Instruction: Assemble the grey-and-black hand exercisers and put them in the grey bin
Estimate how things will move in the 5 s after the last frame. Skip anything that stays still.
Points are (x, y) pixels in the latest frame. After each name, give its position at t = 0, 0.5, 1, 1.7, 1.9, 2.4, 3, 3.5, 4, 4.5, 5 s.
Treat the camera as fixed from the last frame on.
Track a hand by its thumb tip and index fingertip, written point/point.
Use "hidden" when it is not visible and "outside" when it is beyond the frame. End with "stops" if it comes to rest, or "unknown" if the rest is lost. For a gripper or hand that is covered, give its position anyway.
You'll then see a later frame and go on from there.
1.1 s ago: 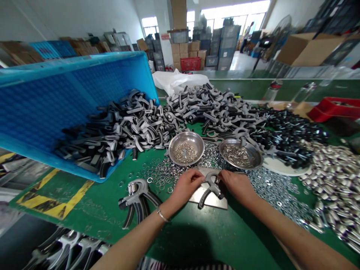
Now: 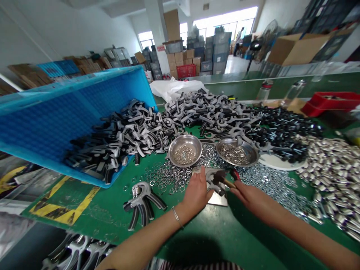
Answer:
grey-and-black hand exerciser: (213, 183) (215, 188) (212, 188) stops
wooden-handled hammer: (242, 194) (256, 215) stops
small red-handled tool: (236, 175) (236, 175) (231, 176) (219, 170) (218, 172) (221, 165) hidden hidden (247, 179) stops
left hand: (213, 189)/(206, 166) (203, 185)/(202, 176) (210, 193)/(204, 181) (212, 194)/(202, 182) (212, 194)/(203, 182) (208, 190)/(200, 177) (179, 153)/(180, 152) (182, 152)/(184, 152) (192, 180)/(192, 179) (208, 182)/(206, 184) (206, 192)/(210, 183)
right hand: (233, 192)/(234, 197) (246, 182)/(251, 186) (234, 180)/(237, 180) (217, 170)/(219, 173) (215, 174)/(217, 176) (224, 169)/(225, 173) (187, 158)/(190, 156) (191, 154)/(191, 156) (212, 182)/(213, 185) (212, 184)/(211, 187) (223, 196)/(208, 186)

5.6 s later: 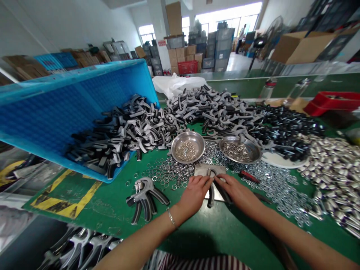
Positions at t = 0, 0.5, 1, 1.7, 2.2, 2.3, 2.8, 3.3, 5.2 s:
grey-and-black hand exerciser: (215, 186) (214, 185) (216, 183) (214, 183) (214, 183) (214, 183) (215, 182) (214, 183) (168, 190)
wooden-handled hammer: (273, 235) (267, 225) (275, 221) (244, 185) (246, 193) (246, 198) (245, 201) (245, 203) (252, 218)
left hand: (205, 189)/(214, 179) (205, 189)/(212, 179) (205, 189)/(213, 179) (185, 152)/(185, 153) (186, 155)/(186, 158) (186, 153)/(186, 156) (208, 166)/(209, 168) (209, 167)/(208, 169) (158, 193)/(159, 189)
right hand: (227, 189)/(213, 180) (268, 234)/(264, 214) (278, 231)/(270, 217) (244, 198)/(236, 179) (245, 200)/(241, 194) (246, 202)/(242, 198) (243, 202)/(239, 197) (241, 203)/(238, 197) unknown

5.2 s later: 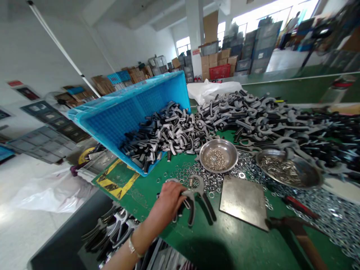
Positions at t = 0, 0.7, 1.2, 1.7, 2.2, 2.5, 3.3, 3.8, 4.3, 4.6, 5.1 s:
grey-and-black hand exerciser: (195, 197) (174, 195) stops
grey-and-black exerciser handle piece: hidden (168, 157) (222, 186) (278, 199) (262, 188) (241, 208) (233, 211) (237, 211) (215, 236) (206, 205) (235, 206)
silver coil spring: hidden hidden outside outside (345, 240) (267, 220) (261, 221) (256, 220) (212, 219) (199, 196) (229, 195)
left hand: (187, 197)/(188, 193) (172, 155)/(170, 154) (221, 192)/(224, 187) (275, 190)/(275, 195) (269, 196)/(268, 193) (259, 219)/(252, 216) (239, 222)/(239, 202) (240, 218)/(237, 202) (219, 222)/(222, 231) (208, 196)/(210, 202) (234, 198)/(234, 196)

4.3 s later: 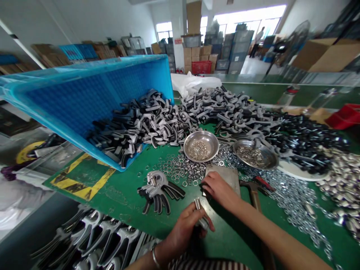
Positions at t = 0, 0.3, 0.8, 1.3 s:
grey-and-black exerciser handle piece: (201, 219) (193, 192) (218, 189) (222, 189)
silver coil spring: (198, 204) (186, 185) (213, 181) (216, 180)
left hand: (205, 206)/(207, 213) (194, 183)/(196, 189) (218, 182)/(218, 181) (224, 183)/(225, 184)
right hand: (205, 187)/(203, 189) (204, 180)/(203, 182) (225, 188)/(221, 191) (230, 203)/(223, 188)

